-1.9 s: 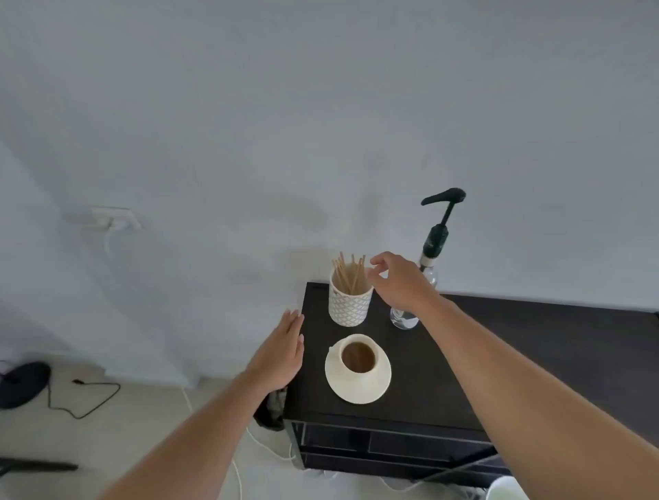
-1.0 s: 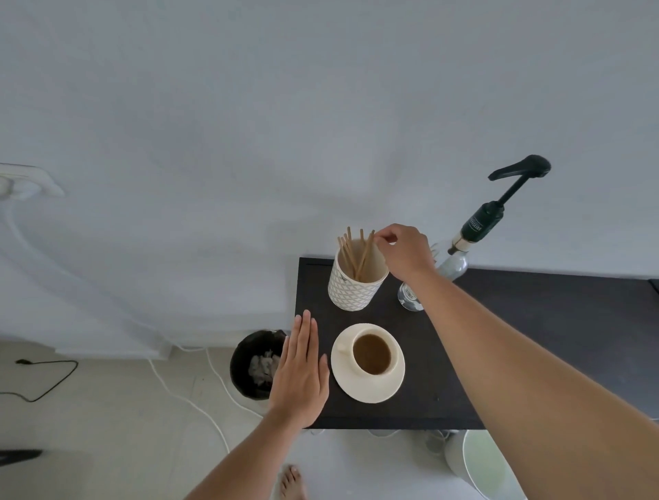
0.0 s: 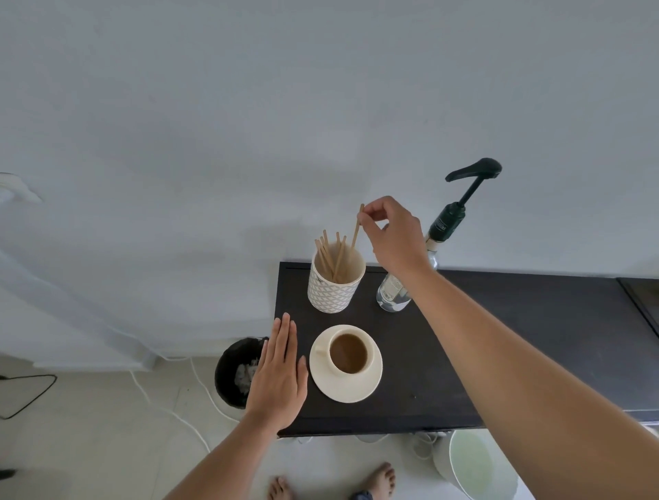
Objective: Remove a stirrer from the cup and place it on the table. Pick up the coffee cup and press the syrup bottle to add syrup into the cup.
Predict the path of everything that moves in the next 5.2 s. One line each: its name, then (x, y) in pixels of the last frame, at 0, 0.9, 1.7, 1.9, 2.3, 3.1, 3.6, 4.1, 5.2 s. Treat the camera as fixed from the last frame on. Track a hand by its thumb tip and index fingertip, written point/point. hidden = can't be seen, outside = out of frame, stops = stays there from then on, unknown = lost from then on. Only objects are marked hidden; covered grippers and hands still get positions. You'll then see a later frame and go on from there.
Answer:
wooden stirrer: (354, 237) (384, 367) (389, 379) stops
white coffee cup: (348, 353) (348, 353) (348, 353) (348, 353) (351, 353) (398, 271) (430, 211) (433, 194) (434, 196)
black syrup pump head: (477, 169) (477, 169) (477, 169) (477, 169) (477, 169) (477, 169) (470, 172) (466, 170) (465, 178)
left hand: (302, 356)/(290, 322) (301, 356)/(289, 324) (300, 351)/(290, 323) (332, 350)/(313, 320) (367, 380)/(349, 332) (421, 298)/(396, 242) (462, 232)/(427, 184) (465, 212)/(431, 166) (464, 214)/(437, 168)
right hand: (364, 213)/(366, 215) (386, 327)/(382, 330) (389, 340)/(386, 336) (392, 356)/(398, 331) (393, 356)/(400, 328) (484, 233)/(488, 216) (481, 138)/(452, 164) (476, 145)/(445, 175) (475, 153)/(446, 181)

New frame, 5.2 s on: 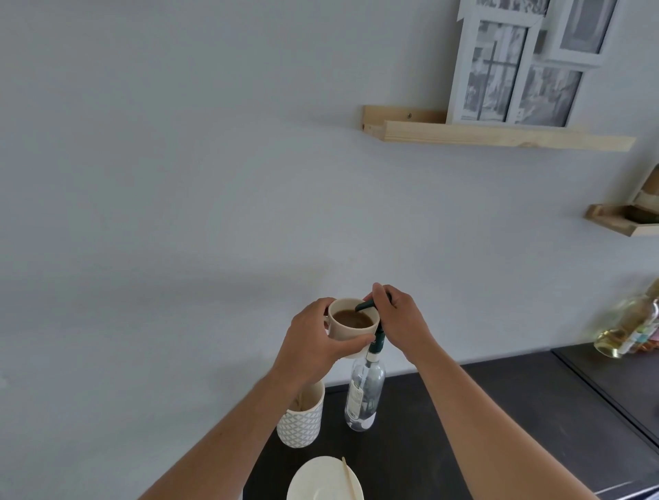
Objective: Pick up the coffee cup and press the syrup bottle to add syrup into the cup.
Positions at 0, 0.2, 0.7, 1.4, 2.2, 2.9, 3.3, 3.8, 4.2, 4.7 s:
white coffee cup: (352, 321) (353, 321) (351, 318) (352, 327) (352, 322) (351, 327) (352, 321) (352, 326) (348, 336) (340, 369)
left hand: (371, 332)/(347, 302) (373, 332)/(349, 304) (369, 332)/(346, 299) (372, 342)/(347, 309) (371, 336)/(347, 303) (371, 340)/(348, 310) (371, 335)/(348, 304) (371, 339)/(348, 310) (366, 350)/(342, 316) (358, 387)/(334, 346)
right hand: (376, 283)/(363, 306) (375, 280)/(360, 304) (376, 279)/(359, 303) (376, 288)/(362, 312) (378, 282)/(362, 303) (376, 288)/(360, 310) (379, 281)/(363, 304) (378, 287)/(361, 309) (378, 283)/(362, 305) (397, 287)/(373, 305)

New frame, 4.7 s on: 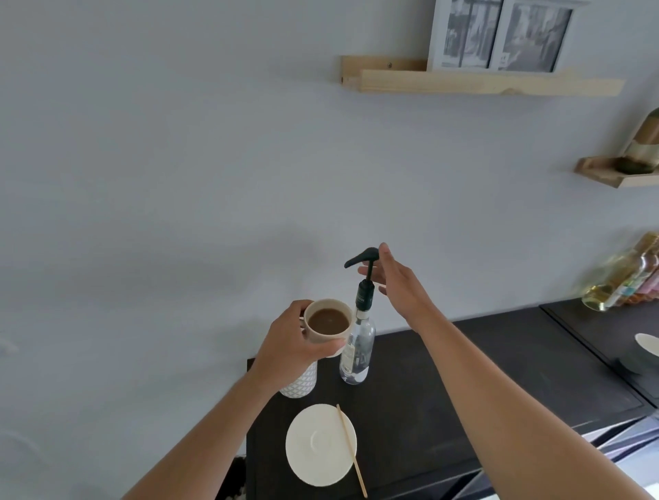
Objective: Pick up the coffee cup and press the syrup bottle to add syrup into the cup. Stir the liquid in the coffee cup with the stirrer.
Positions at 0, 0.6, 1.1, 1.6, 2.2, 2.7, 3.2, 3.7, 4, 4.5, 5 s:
wooden stirrer: (352, 450) (352, 450) (352, 450) (346, 445) (325, 419) (318, 431) (327, 425) (345, 411) (342, 405) (326, 392) (321, 389)
white coffee cup: (328, 323) (314, 380) (308, 427) (311, 433) (311, 432) (314, 430) (318, 427) (330, 420) stops
left hand: (345, 337)/(322, 301) (332, 402)/(310, 360) (326, 449)/(302, 409) (329, 454)/(303, 413) (309, 474)/(278, 424) (308, 455)/(293, 426) (329, 454)/(311, 408) (340, 444)/(322, 399) (340, 446)/(320, 397) (326, 482)/(283, 416) (330, 481)/(283, 420)
right hand: (382, 244)/(361, 264) (386, 355)/(378, 365) (357, 449)/(363, 458) (354, 473)/(360, 482) (357, 437)/(360, 443) (360, 431)/(361, 433) (364, 423)/(363, 425) (370, 409)/(367, 410) (366, 403)/(360, 401) (346, 387)/(343, 385) (348, 382)/(349, 382)

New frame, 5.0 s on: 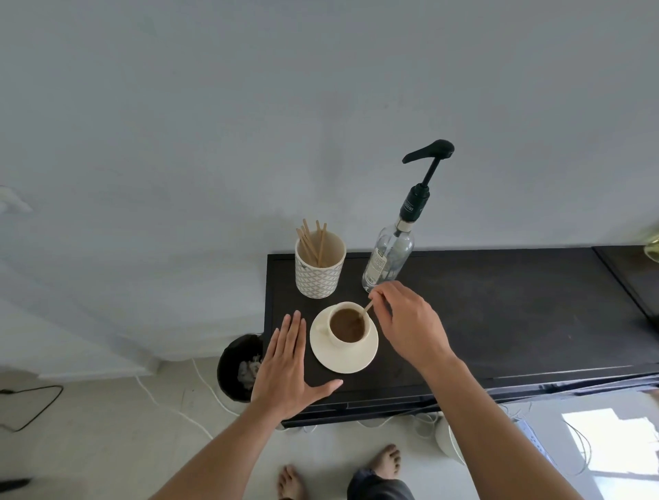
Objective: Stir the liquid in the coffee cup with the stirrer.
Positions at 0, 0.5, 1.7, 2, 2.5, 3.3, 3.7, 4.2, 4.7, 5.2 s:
wooden stirrer: (369, 306) (366, 305) (347, 314) (358, 305) (353, 307) (364, 304) (370, 307) (364, 305) (349, 308) (347, 310)
right hand: (376, 294)/(376, 294) (371, 297)/(372, 295) (356, 299)/(353, 306) (367, 295)/(365, 298) (365, 296)/(361, 302) (371, 292)/(370, 296) (378, 291)/(378, 294) (371, 293)/(370, 293) (358, 295)/(352, 302) (358, 295)/(351, 300)

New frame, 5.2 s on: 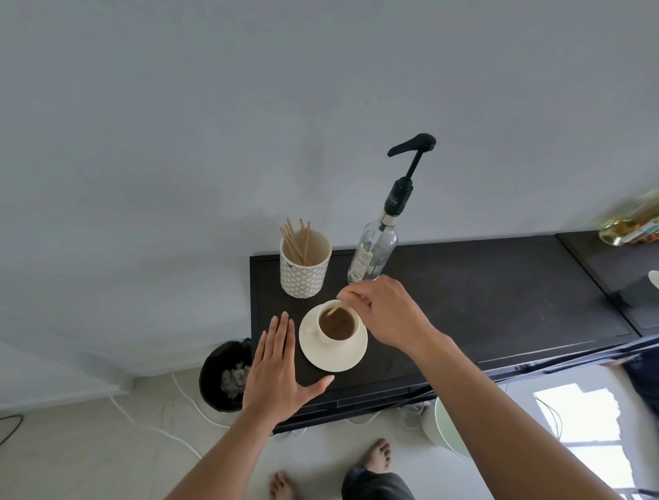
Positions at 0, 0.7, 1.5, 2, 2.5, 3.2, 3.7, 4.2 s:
wooden stirrer: (338, 306) (354, 301) (342, 303) (344, 316) (359, 309) (362, 307) (366, 302) (373, 286)
left hand: (332, 373)/(289, 319) (332, 373)/(289, 319) (333, 373)/(289, 319) (332, 373)/(289, 319) (332, 373)/(288, 319) (332, 374)/(290, 319) (330, 366)/(292, 317) (300, 330)/(290, 316)
right hand: (348, 291)/(341, 296) (360, 289)/(356, 288) (349, 289)/(343, 293) (348, 300)/(341, 309) (362, 291)/(361, 295) (365, 288)/(363, 290) (375, 283)/(369, 289) (383, 269)/(379, 273)

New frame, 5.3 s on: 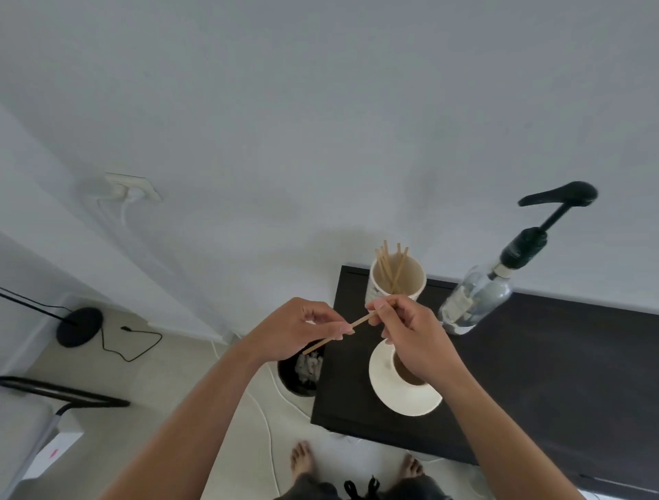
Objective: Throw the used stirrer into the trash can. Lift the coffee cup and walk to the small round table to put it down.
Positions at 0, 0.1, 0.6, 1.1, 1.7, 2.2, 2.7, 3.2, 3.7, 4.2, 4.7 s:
wooden stirrer: (341, 331) (315, 329) (259, 324) (277, 344) hidden hidden hidden hidden hidden hidden hidden
white coffee cup: (408, 368) (408, 368) (408, 368) (408, 368) (408, 368) (408, 368) (408, 368) (408, 368) (411, 368) (412, 371) (382, 374)
white saucer: (405, 378) (405, 378) (405, 378) (405, 378) (405, 378) (405, 378) (405, 378) (405, 378) (405, 379) (407, 381) (380, 382)
left hand: (348, 322)/(350, 325) (323, 320)/(327, 324) (257, 333)/(257, 337) (269, 327)/(263, 343) (262, 334)/(266, 342) (293, 311)/(301, 316) (368, 326)/(357, 337) (392, 344)/(374, 368) (391, 354)/(379, 367) (391, 358)/(383, 371) (358, 369)/(356, 379)
right hand: (381, 299)/(369, 305) (357, 301)/(347, 304) (312, 339)/(333, 311) (315, 343)/(334, 313) (312, 343)/(332, 313) (335, 311)/(348, 300) (430, 334)/(436, 330) (441, 351)/(440, 373) (436, 359)/(435, 378) (435, 363)/(433, 380) (405, 361)/(405, 364)

